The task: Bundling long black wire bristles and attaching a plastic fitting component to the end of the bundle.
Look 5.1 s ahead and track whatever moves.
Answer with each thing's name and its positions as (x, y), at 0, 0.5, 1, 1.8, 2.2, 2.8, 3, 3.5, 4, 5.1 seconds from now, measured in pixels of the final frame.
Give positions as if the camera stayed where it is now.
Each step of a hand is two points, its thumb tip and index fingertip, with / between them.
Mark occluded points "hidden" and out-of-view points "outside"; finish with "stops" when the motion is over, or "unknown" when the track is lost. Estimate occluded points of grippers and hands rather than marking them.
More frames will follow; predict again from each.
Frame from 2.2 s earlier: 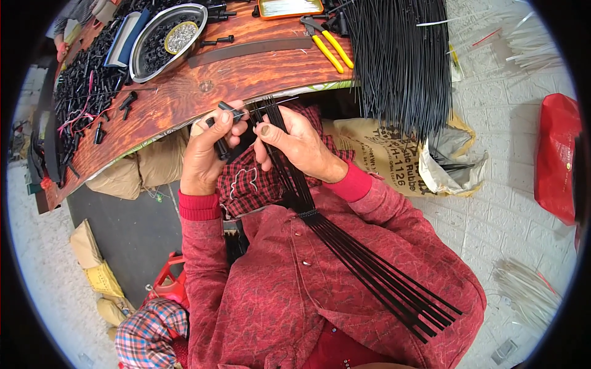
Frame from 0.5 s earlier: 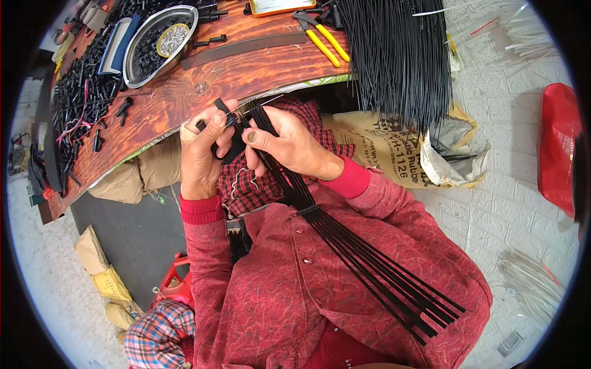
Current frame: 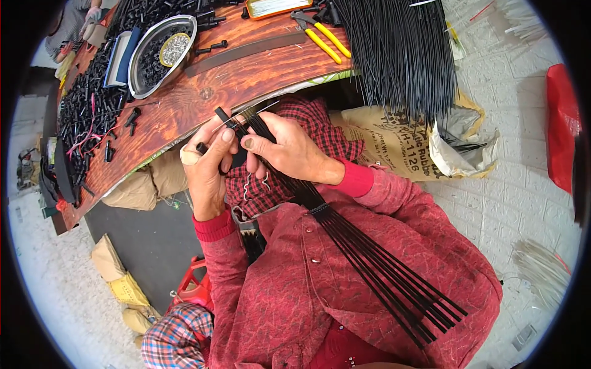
short black plastic fitting: (224, 117) (223, 123) (217, 124) (216, 128) (211, 133) (214, 135) (214, 137) (213, 131) (216, 129) (207, 148)
long black plastic sleeve fitting: (203, 149) (204, 151) (199, 154) (198, 155) (196, 160) (196, 163) (198, 165) (199, 161) (192, 161) (169, 139)
left hand: (229, 134)/(227, 112) (225, 135)/(224, 117) (222, 137)/(221, 118) (219, 140)/(219, 121) (218, 142)/(217, 124) (216, 145)/(215, 126) (217, 146)/(219, 128) (219, 145)/(220, 128) (209, 139)/(212, 136) (163, 149)/(155, 108)
right hand: (247, 138)/(245, 136) (242, 144)/(243, 148) (242, 142)/(235, 143) (242, 149)/(242, 154) (241, 149)/(246, 156) (237, 152)/(241, 164) (235, 155)/(238, 163) (237, 149)/(226, 148) (237, 145)/(226, 146) (231, 159)/(225, 161)

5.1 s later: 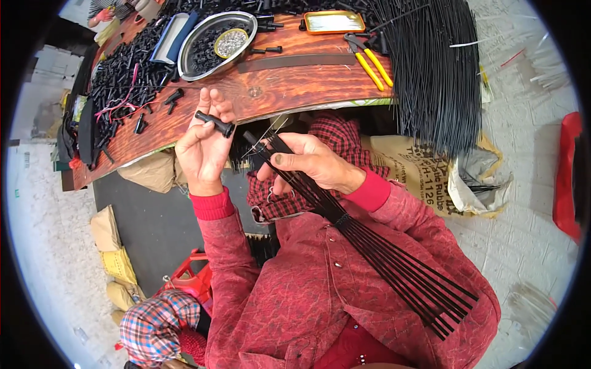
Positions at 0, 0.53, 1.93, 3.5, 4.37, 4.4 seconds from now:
long black plastic sleeve fitting: (214, 123) (230, 124) (241, 129) stops
left hand: (207, 130)/(206, 90) (226, 121)/(225, 91) (243, 134)/(244, 105) (247, 139)/(248, 110) (235, 143)/(242, 112) (236, 143)/(243, 111)

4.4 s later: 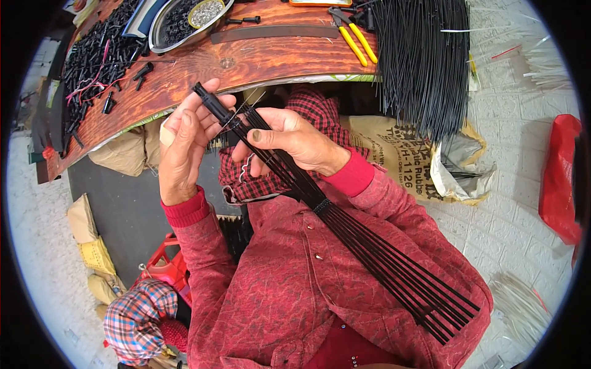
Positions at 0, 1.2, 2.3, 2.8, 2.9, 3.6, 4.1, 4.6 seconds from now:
bundle of long black rods: (321, 207) (323, 204) (326, 204) (277, 126) (261, 109) (199, 103) (200, 105) (220, 124)
long black plastic sleeve fitting: (211, 102) (211, 101) (206, 107) (246, 32) (241, 17) (170, 54) (165, 57) (163, 61)
left hand: (202, 116)/(212, 83) (226, 121)/(212, 82) (215, 131)/(209, 88) (202, 94)/(195, 66) (216, 107)/(190, 67) (181, 80)/(180, 67) (177, 78)/(175, 65) (177, 80)/(174, 67)
right hand: (251, 132)/(236, 132) (249, 129)/(234, 131) (248, 134)/(234, 136) (253, 66)/(244, 58) (247, 53)/(243, 38) (196, 83)/(192, 56) (194, 94)/(191, 58) (204, 89)/(211, 83)

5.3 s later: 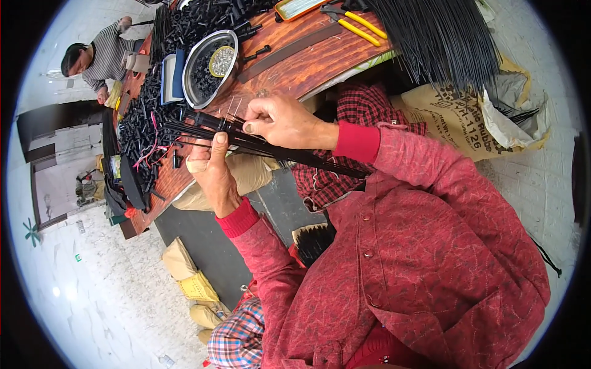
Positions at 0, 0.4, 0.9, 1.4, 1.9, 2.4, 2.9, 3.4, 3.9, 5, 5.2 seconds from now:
bundle of long black rods: (277, 151) (276, 150) (278, 149) (278, 147) (274, 154) (275, 145) (277, 148) (274, 152) (268, 161) (246, 155) (244, 156)
long black plastic sleeve fitting: (206, 121) (205, 118) (203, 125) (204, 113) (206, 120) (204, 108) (206, 107) (201, 119) (199, 130) (198, 136) (199, 135)
left hand: (221, 131)/(213, 120) (223, 131)/(215, 118) (222, 131)/(214, 118) (221, 124)/(210, 104) (223, 128)/(209, 108) (217, 120)/(201, 104) (237, 118)/(216, 101) (234, 127)/(211, 108) (230, 140)/(209, 119) (229, 147)/(205, 124) (231, 145)/(206, 122)
right hand: (245, 128)/(250, 124) (245, 127)/(253, 123) (245, 131)/(249, 128) (245, 126)/(253, 122) (244, 129)/(252, 124) (239, 124)/(247, 113) (246, 122)/(256, 114) (245, 134)/(254, 126) (245, 144)/(257, 132) (249, 150)/(244, 134) (254, 150)/(236, 130)

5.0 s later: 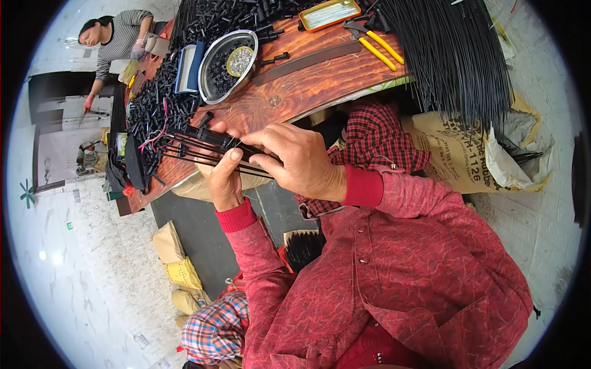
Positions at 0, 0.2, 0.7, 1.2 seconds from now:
bundle of long black rods: (251, 161) (250, 162) (279, 169) (269, 161)
long black plastic sleeve fitting: (209, 137) (210, 136) (218, 137) (220, 122)
left hand: (237, 151)/(216, 124) (239, 149)/(218, 123) (251, 152)/(231, 126) (252, 136)/(231, 116)
right hand: (255, 157)/(252, 142) (259, 158)/(245, 137) (273, 146)/(262, 137) (253, 148)/(269, 135)

